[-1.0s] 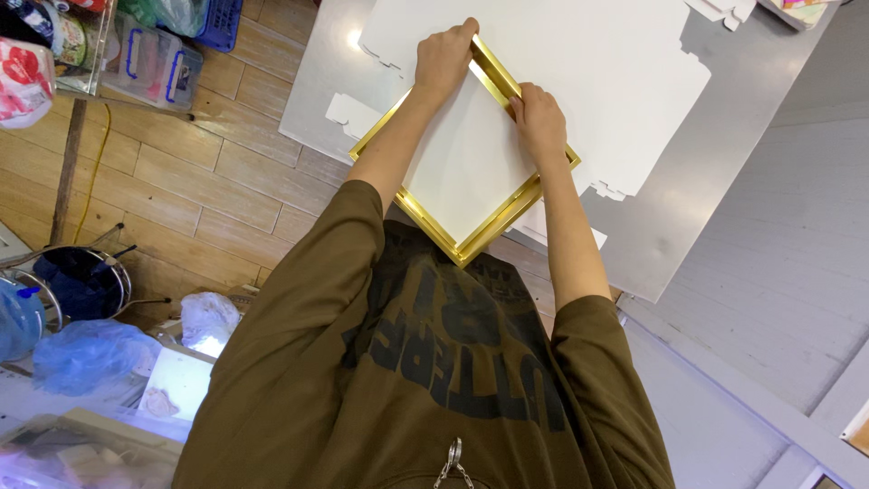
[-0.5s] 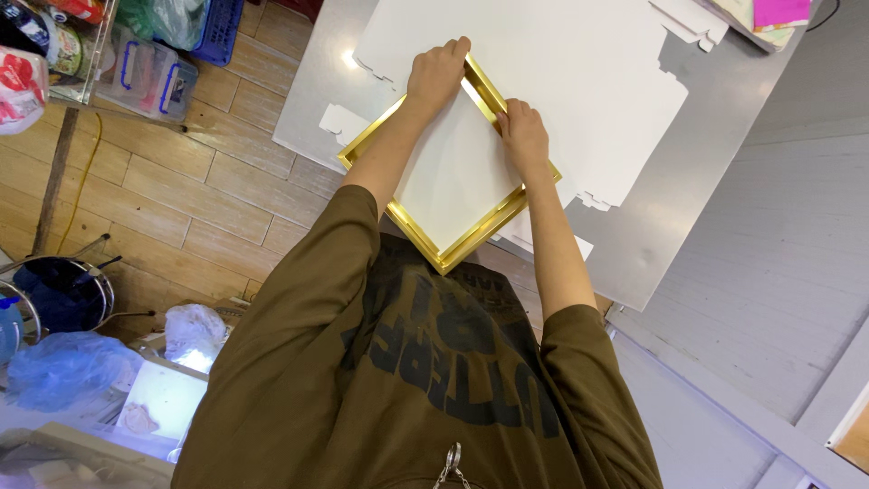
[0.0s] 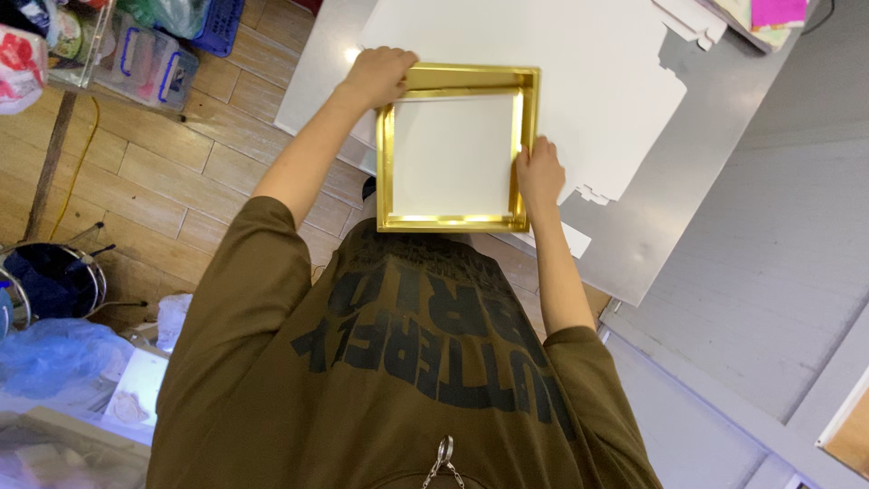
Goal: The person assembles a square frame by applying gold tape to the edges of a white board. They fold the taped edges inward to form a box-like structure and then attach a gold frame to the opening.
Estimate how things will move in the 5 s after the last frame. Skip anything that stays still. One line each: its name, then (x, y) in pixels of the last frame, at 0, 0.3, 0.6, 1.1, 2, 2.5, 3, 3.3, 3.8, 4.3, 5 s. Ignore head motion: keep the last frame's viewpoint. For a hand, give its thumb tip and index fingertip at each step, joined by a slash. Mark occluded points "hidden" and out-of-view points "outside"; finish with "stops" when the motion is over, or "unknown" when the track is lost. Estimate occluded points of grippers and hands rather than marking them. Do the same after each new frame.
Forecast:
square gold box with white base: (456, 152) (459, 162) (457, 168) (460, 166) (462, 164) (460, 154) (468, 167) stops
left hand: (404, 81)/(413, 67) (395, 84)/(400, 82) (410, 88)/(420, 72) (399, 97)/(443, 55) (405, 85)/(460, 49) (404, 112)/(396, 75) (405, 131)/(403, 95) (407, 132)/(403, 97) (407, 130)/(403, 95) (406, 130)/(402, 95) (410, 130)/(403, 102)
right hand: (523, 147)/(534, 143) (524, 164)/(533, 155) (522, 166)/(530, 160) (524, 167)/(532, 163) (527, 162)/(533, 157) (508, 163)/(528, 124) (425, 87)/(433, 75) (422, 81)/(435, 78) (430, 76)/(437, 78) (430, 76)/(435, 78) (518, 181)/(562, 151)

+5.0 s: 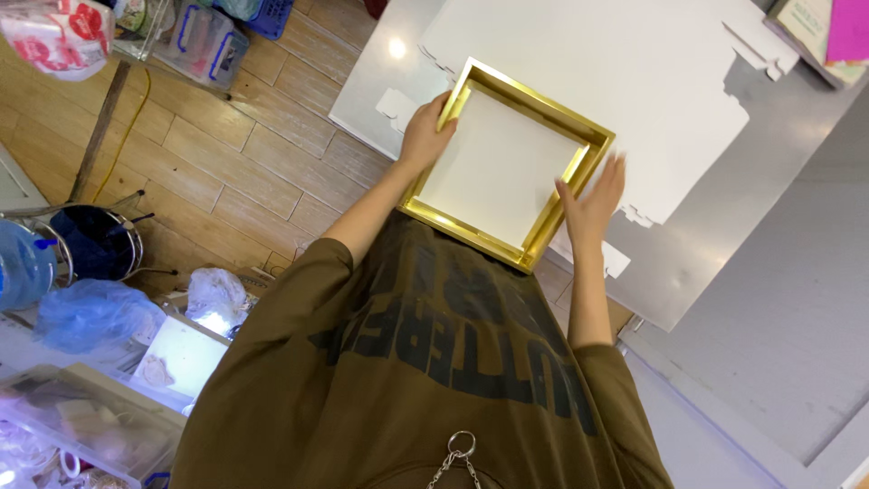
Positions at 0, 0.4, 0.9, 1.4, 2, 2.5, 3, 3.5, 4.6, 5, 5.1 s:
square gold box with white base: (504, 164) (531, 168) (659, 115) (656, 130) (649, 104) (636, 108) (586, 166) (583, 152) (601, 157) (608, 126) (634, 110)
left hand: (451, 121)/(447, 92) (445, 196)/(447, 147) (510, 130)/(528, 58) (491, 190)/(531, 85) (496, 101)/(504, 82) (483, 137)/(483, 110) (496, 135)/(495, 112) (571, 205)/(607, 157) (603, 166)/(627, 104) (574, 208)/(619, 196) (614, 184)/(656, 165)
right hand: (555, 182)/(604, 156) (570, 262)/(575, 248) (637, 237)/(696, 212) (662, 261)/(684, 229) (633, 253)/(667, 214) (622, 245)/(655, 217) (693, 265)/(686, 211) (628, 227)/(654, 195) (626, 236)/(664, 220) (622, 203)/(646, 196) (623, 203)/(647, 201)

